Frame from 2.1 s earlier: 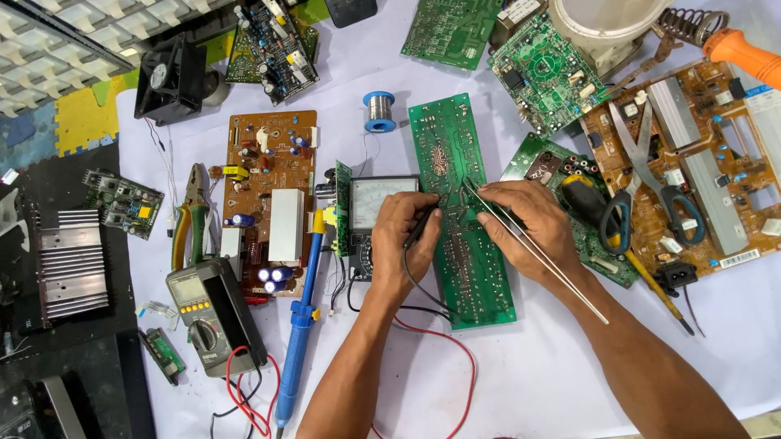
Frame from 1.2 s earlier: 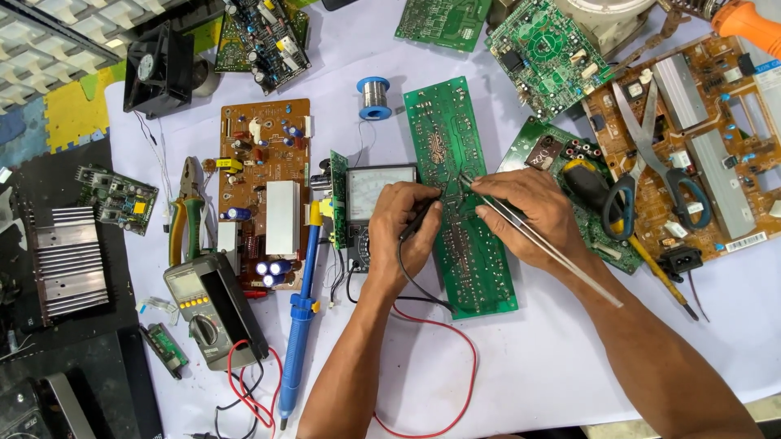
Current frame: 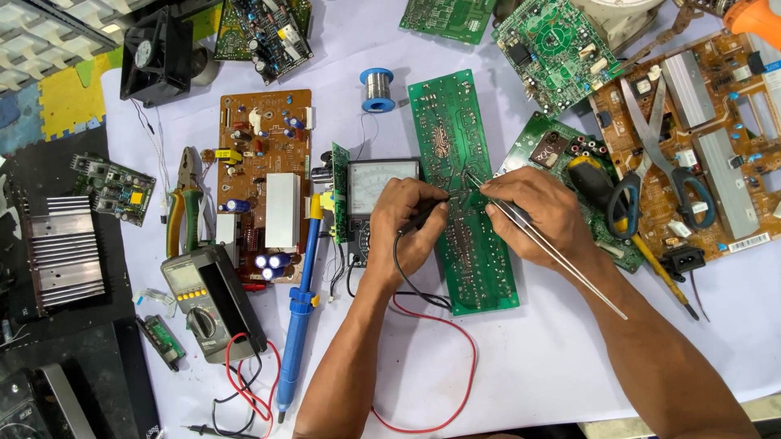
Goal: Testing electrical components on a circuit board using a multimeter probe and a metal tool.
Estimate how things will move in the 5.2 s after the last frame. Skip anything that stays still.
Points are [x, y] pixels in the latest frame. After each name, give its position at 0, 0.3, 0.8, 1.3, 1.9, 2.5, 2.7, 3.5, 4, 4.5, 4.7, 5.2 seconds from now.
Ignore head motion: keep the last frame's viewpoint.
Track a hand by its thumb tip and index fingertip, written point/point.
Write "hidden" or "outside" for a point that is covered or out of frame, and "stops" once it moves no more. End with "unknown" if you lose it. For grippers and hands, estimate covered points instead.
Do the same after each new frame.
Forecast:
long metal tweezers: [547, 246] [555, 247] [558, 241] [585, 243] [585, 250] [572, 230] [556, 236] [556, 235] [546, 236] [538, 229] [549, 231] [576, 242]
black multimeter probe: [420, 216] [420, 219] [422, 218] [419, 225] [418, 224] [411, 204] [407, 202] [411, 207] [411, 209] [410, 207] [412, 208] [414, 218]
left hand: [443, 203]/[447, 197] [444, 207]/[448, 201] [444, 204]/[448, 199] [444, 217]/[446, 214] [444, 217]/[446, 214] [433, 191]/[434, 181] [428, 187]/[428, 177] [431, 191]/[430, 183] [431, 191]/[430, 183] [428, 189]/[428, 181] [432, 191]/[431, 181] [443, 206]/[444, 203]
right hand: [488, 203]/[486, 196] [491, 204]/[488, 195] [492, 200]/[493, 189] [493, 219]/[492, 214] [491, 232]/[488, 224] [494, 205]/[489, 194] [485, 199]/[488, 186] [486, 200]/[483, 187] [481, 205]/[479, 188] [478, 203]/[475, 185] [480, 205]/[479, 188] [499, 199]/[496, 197]

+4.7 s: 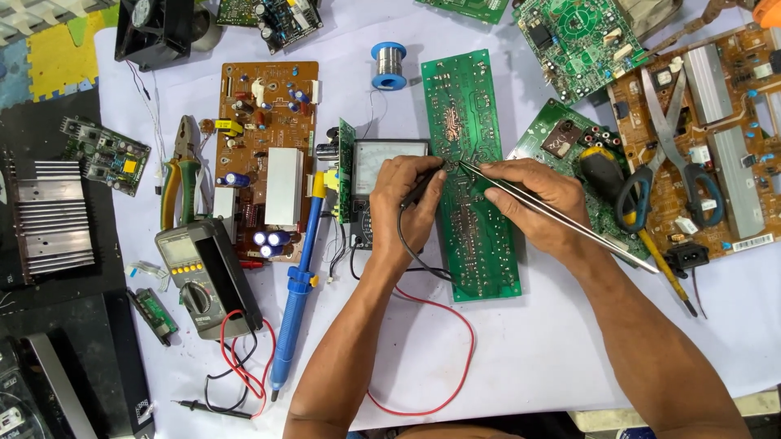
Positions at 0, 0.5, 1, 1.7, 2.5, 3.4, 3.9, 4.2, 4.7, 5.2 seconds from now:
long metal tweezers: [558, 217] [584, 229] [587, 222] [597, 232] [587, 238] [577, 212] [578, 235] [589, 227] [572, 231] [580, 227]
long green circuit board: [472, 177] [472, 177] [472, 177] [472, 177] [472, 177] [466, 174] [470, 153] stops
left hand: [440, 170]/[439, 160] [451, 186]/[452, 183] [449, 182]/[452, 177] [451, 185]/[453, 182] [451, 187]/[454, 184] [454, 185]/[456, 179] [458, 191]/[457, 187] [450, 180]/[453, 177] [448, 181]/[450, 179] [452, 187]/[453, 185]
right hand: [488, 187]/[488, 170] [508, 183]/[505, 180] [511, 179]/[508, 174] [518, 177]/[517, 175] [518, 177]/[517, 177] [497, 187]/[491, 174] [497, 183]/[499, 177] [496, 197]/[497, 197] [491, 195]/[490, 188] [488, 201]/[488, 197]

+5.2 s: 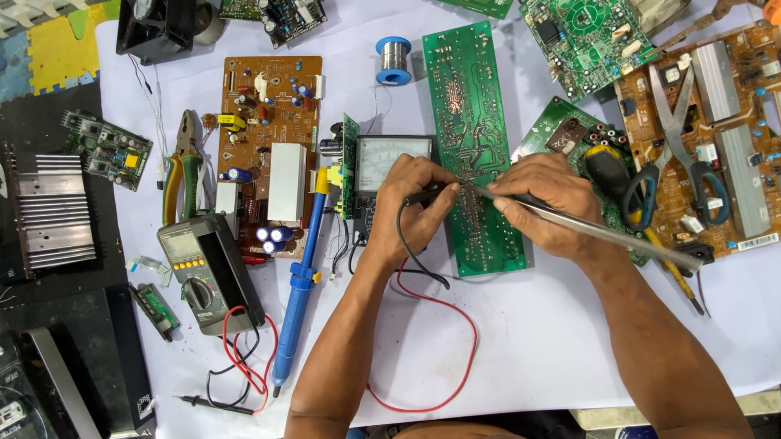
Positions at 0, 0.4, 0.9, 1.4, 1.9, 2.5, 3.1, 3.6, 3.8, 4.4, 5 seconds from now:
long metal tweezers: [586, 226] [597, 224] [600, 214] [578, 224] [572, 226] [581, 216] [594, 226] [601, 228] [607, 230] [594, 248] [572, 306]
black multimeter probe: [426, 194] [424, 196] [425, 195] [424, 193] [425, 194] [425, 198] [427, 196] [425, 195] [425, 197] [431, 213] [432, 255]
left hand: [457, 184]/[458, 182] [457, 189]/[456, 187] [457, 188]/[456, 187] [451, 180]/[452, 176] [451, 182]/[452, 177] [454, 186]/[455, 183] [455, 178]/[456, 176] [452, 180]/[454, 176] [454, 182]/[456, 181] [458, 201]/[456, 194] [461, 240]/[458, 235]
right hand: [492, 198]/[492, 195] [505, 192]/[505, 191] [510, 182]/[512, 177] [492, 196]/[492, 181] [497, 191]/[498, 181] [510, 174]/[515, 165] [515, 175]/[520, 169] [526, 169]/[525, 169] [526, 172]/[525, 172] [519, 192]/[522, 179] [498, 258]/[496, 250]

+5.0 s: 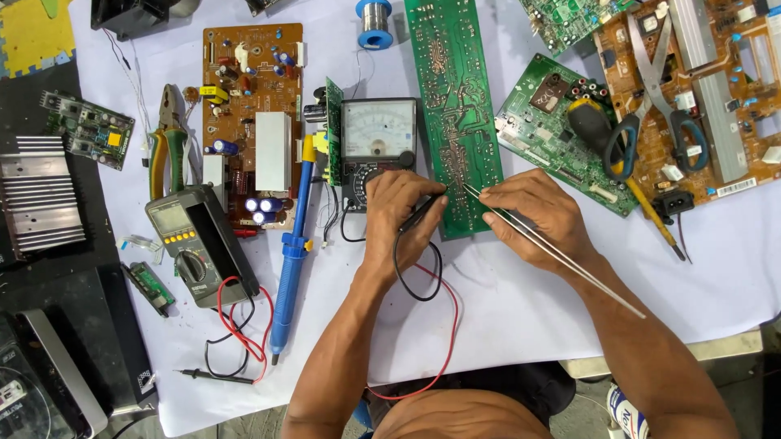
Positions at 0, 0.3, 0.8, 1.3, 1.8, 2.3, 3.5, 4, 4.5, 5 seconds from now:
long metal tweezers: [555, 251] [564, 247] [569, 244] [553, 240] [572, 239] [550, 239] [549, 224] [556, 198] [560, 196] [547, 199]
black multimeter probe: [419, 212] [417, 217] [414, 220] [413, 214] [416, 218] [412, 216] [420, 205] [417, 192] [413, 188] [420, 186]
left hand: [447, 196]/[444, 191] [449, 204]/[446, 200] [446, 211]/[445, 208] [441, 200]/[441, 195] [446, 212]/[445, 205] [444, 206]/[444, 200] [445, 184]/[442, 179] [441, 174]/[438, 169] [438, 169]/[434, 162] [445, 166]/[439, 155]
right hand: [483, 212]/[481, 203] [489, 212]/[487, 205] [485, 219]/[485, 210] [483, 208]/[483, 193] [486, 216]/[486, 210] [480, 208]/[480, 195] [477, 200]/[480, 180] [481, 170]/[481, 159] [480, 169]/[480, 158] [473, 174]/[472, 160]

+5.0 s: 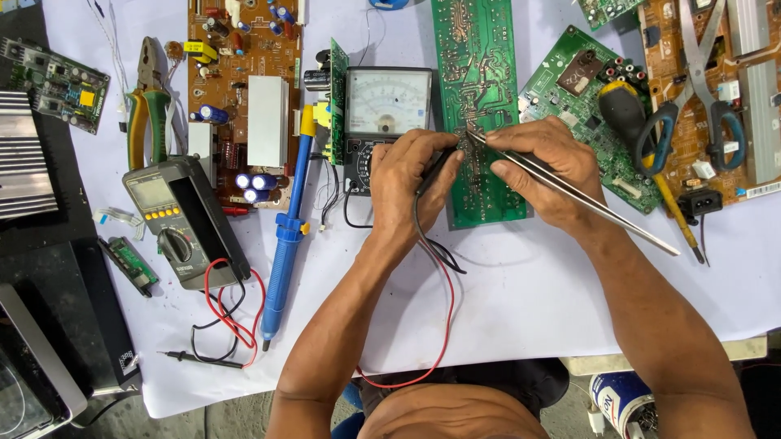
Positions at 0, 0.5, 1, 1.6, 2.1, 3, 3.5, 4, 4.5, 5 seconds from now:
long metal tweezers: [574, 193] [569, 195] [573, 195] [572, 206] [585, 204] [584, 209] [572, 206] [564, 206] [591, 207] [592, 205]
left hand: [462, 151]/[456, 138] [455, 151]/[451, 137] [453, 153]/[452, 139] [455, 158]/[455, 145] [456, 161]/[456, 151] [459, 173]/[460, 167] [457, 166]/[457, 157] [461, 173]/[460, 167] [456, 169]/[456, 160] [452, 159]/[452, 151]
right hand: [493, 161]/[493, 144] [494, 157]/[499, 138] [499, 155]/[502, 140] [498, 167]/[499, 152] [497, 172]/[496, 160] [499, 174]/[501, 166] [494, 175]/[493, 161] [495, 168]/[494, 151] [502, 172]/[501, 161] [505, 171]/[502, 161]

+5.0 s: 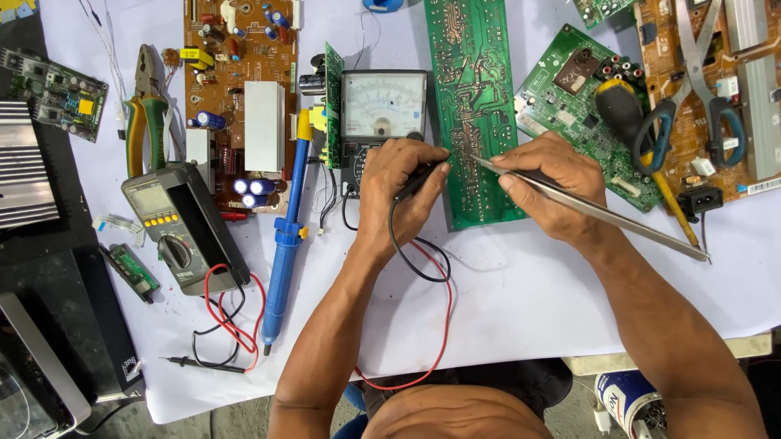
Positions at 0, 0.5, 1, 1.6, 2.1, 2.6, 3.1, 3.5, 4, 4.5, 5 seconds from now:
long metal tweezers: [589, 207] [594, 219] [593, 218] [605, 219] [610, 207] [601, 213] [605, 218] [607, 203] [602, 199] [601, 205] [605, 193]
black multimeter probe: [416, 180] [419, 185] [414, 189] [419, 198] [422, 201] [421, 205] [420, 207] [422, 208] [422, 208] [423, 207] [425, 170]
left hand: [448, 163]/[448, 154] [450, 172]/[450, 163] [447, 175]/[447, 166] [455, 193]/[455, 186] [457, 198]/[458, 194] [456, 197]/[457, 193] [456, 204]/[458, 197] [459, 206]/[460, 199] [457, 207]/[458, 203] [458, 205]/[459, 199] [449, 159]/[450, 145]
right hand: [501, 174]/[498, 164] [504, 186]/[503, 176] [507, 189]/[504, 180] [510, 199]/[508, 188] [514, 195]/[508, 188] [508, 203]/[505, 192] [511, 211]/[503, 195] [512, 207]/[504, 197] [512, 204]/[506, 195] [506, 203]/[501, 189] [519, 155]/[526, 139]

